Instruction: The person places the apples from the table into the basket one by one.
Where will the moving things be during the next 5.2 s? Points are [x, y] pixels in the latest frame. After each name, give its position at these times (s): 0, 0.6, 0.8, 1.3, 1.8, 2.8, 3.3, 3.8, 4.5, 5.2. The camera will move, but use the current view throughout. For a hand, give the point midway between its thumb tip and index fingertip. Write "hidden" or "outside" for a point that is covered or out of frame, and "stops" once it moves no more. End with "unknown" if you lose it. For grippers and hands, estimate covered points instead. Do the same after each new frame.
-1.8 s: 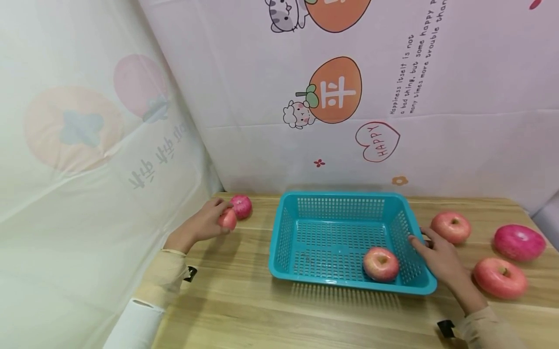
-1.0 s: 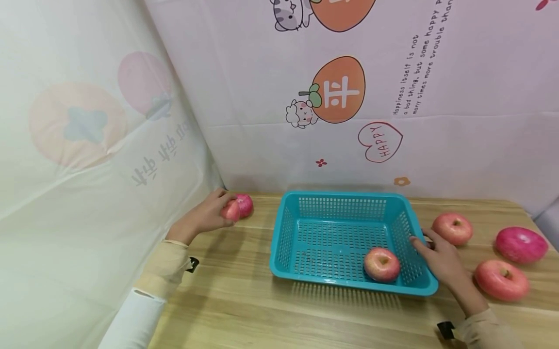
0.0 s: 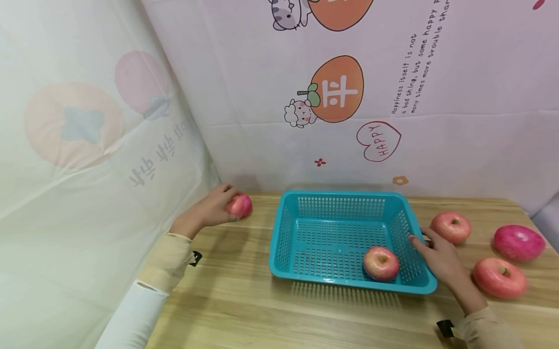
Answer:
red apple: [233, 207] [240, 203] [241, 202] [247, 200] [253, 199] [260, 198] [264, 197] [270, 198] [277, 199] [285, 198]
left hand: [246, 206] [251, 204] [253, 203] [259, 201] [263, 199] [271, 198] [275, 198] [280, 198] [288, 200] [296, 199]

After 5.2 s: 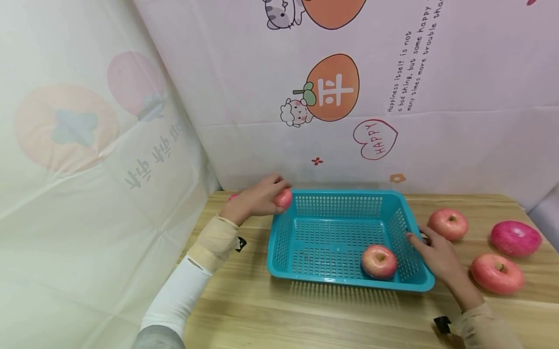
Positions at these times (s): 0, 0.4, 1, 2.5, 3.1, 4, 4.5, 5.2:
red apple: [282, 198] [289, 197] [298, 196] [319, 197] [325, 199] [337, 202] [344, 204] [353, 206]
left hand: [293, 199] [300, 199] [310, 197] [330, 199] [336, 201] [348, 204] [356, 206] [363, 208]

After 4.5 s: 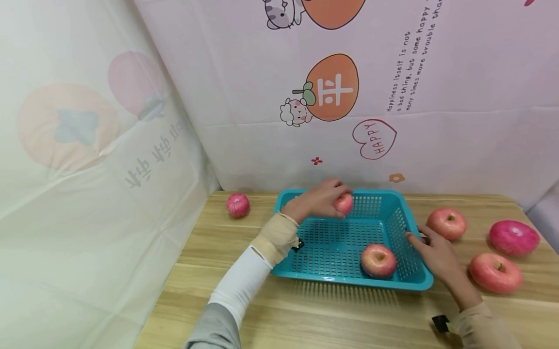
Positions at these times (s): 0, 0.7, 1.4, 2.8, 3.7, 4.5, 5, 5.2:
red apple: [343, 204] [352, 205] [360, 208] [372, 219] [375, 222] [377, 227] stops
left hand: [355, 205] [362, 208] [372, 211] [383, 221] [386, 224] [390, 230] stops

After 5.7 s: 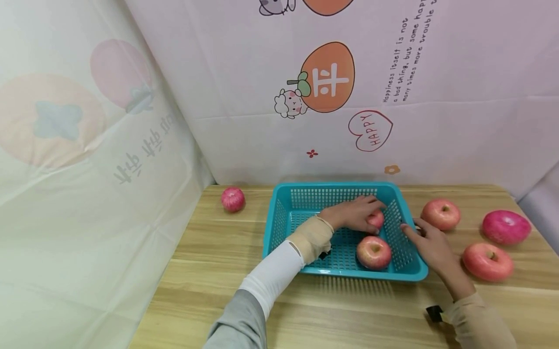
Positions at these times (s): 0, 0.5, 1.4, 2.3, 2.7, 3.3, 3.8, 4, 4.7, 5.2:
left hand: [389, 220] [386, 214] [371, 204] [347, 193] [336, 189] [307, 179] [287, 176] [281, 175] [264, 175] [258, 179]

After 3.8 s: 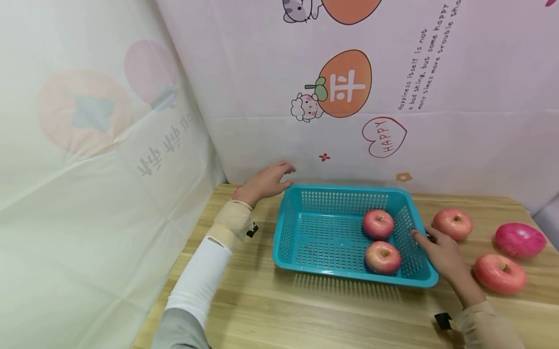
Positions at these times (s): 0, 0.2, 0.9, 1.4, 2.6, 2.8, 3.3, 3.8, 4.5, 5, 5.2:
left hand: [300, 178] [294, 177] [277, 176] [271, 179] [263, 186] [262, 187] [258, 189] [258, 193] stops

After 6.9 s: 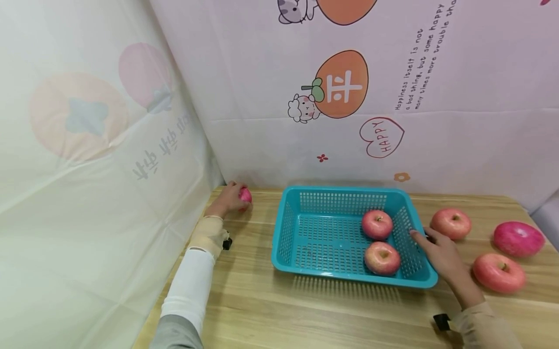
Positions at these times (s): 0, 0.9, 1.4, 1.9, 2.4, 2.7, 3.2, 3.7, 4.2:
bright pink fruit: [244, 196] [246, 191] [246, 187] [249, 185] [253, 182] [256, 180] [262, 179] [267, 179] [271, 179]
left hand: [254, 195] [255, 189] [256, 187] [260, 184] [265, 181] [267, 179] [272, 178] [277, 179] [283, 179]

